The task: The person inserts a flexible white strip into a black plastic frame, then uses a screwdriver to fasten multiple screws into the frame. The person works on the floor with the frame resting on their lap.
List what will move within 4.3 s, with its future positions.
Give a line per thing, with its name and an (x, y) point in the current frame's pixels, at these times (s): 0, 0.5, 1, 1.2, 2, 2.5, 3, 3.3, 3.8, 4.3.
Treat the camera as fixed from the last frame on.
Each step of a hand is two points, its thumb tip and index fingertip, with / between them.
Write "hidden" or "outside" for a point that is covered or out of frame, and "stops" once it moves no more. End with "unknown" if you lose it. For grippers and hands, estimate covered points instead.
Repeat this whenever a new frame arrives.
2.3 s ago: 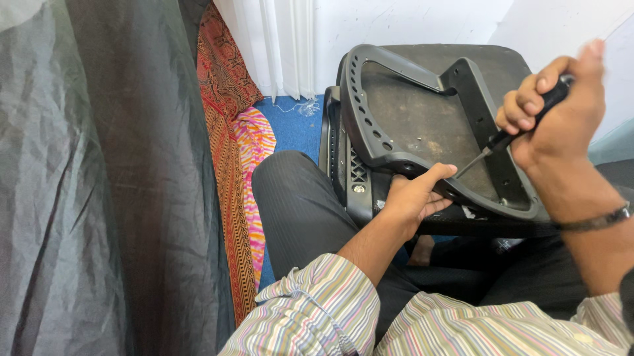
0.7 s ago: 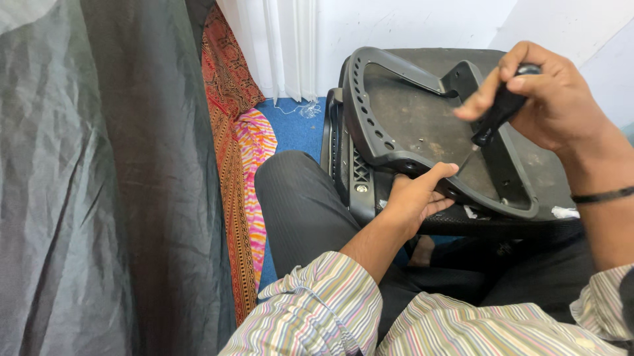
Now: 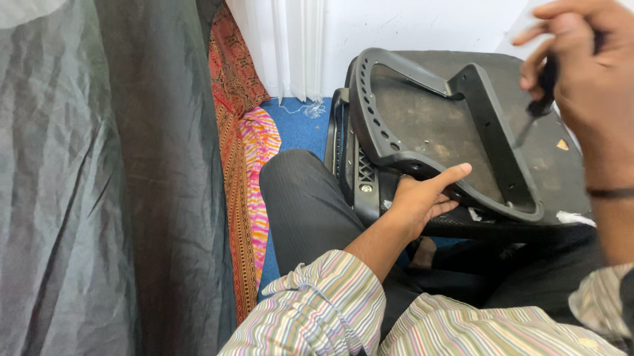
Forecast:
black plastic armrest frame: (410, 160) (408, 161) (408, 162) (408, 162) (408, 161) (409, 162) (403, 144) (397, 139) (396, 135) (394, 133)
black-handled screwdriver: (544, 99) (528, 121) (516, 120) (520, 123) (523, 112) (515, 115) (616, 150) (497, 164) (494, 169) (486, 181)
small metal screw: (427, 141) (427, 141) (427, 142) (428, 143) (428, 145) (426, 145) (442, 159) (454, 169) (477, 190) hidden
left hand: (462, 170)/(451, 174) (461, 172)/(451, 177) (461, 174)/(451, 175) (460, 175)/(451, 173) (461, 174)/(453, 174) (462, 174)/(452, 176) (449, 166)/(446, 170) (452, 164)/(429, 168) (465, 182)/(465, 192) (460, 181)/(462, 188)
right hand: (557, 25)/(534, 35) (430, 143)/(427, 137) (429, 143)/(425, 139) (426, 142)/(428, 138) (432, 144)/(428, 140) (431, 144)/(430, 140) (484, 178)/(483, 177) (479, 187)/(483, 187) (478, 192)/(476, 189) (482, 206)/(479, 199)

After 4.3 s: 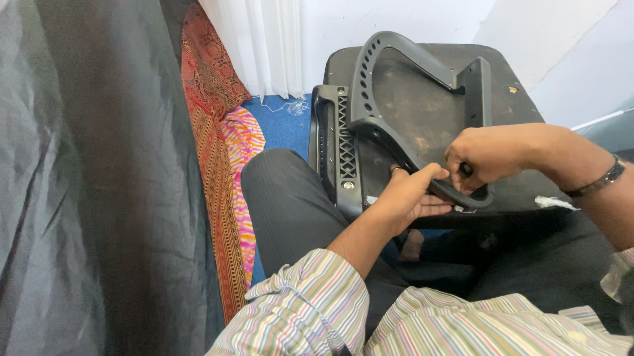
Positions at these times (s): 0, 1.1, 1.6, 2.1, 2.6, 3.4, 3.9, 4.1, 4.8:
black-handled screwdriver: (466, 169) (482, 109) (527, 125) (518, 141) (512, 143) (507, 145) (504, 154) (508, 148) (510, 146)
right hand: (463, 194)/(459, 187) (455, 141)/(470, 134) (608, 25)/(574, 81) (594, 52)/(560, 101) (515, 112)/(535, 90) (528, 110)/(524, 80) (512, 128)/(521, 90) (539, 110)/(533, 73) (532, 112)/(553, 63)

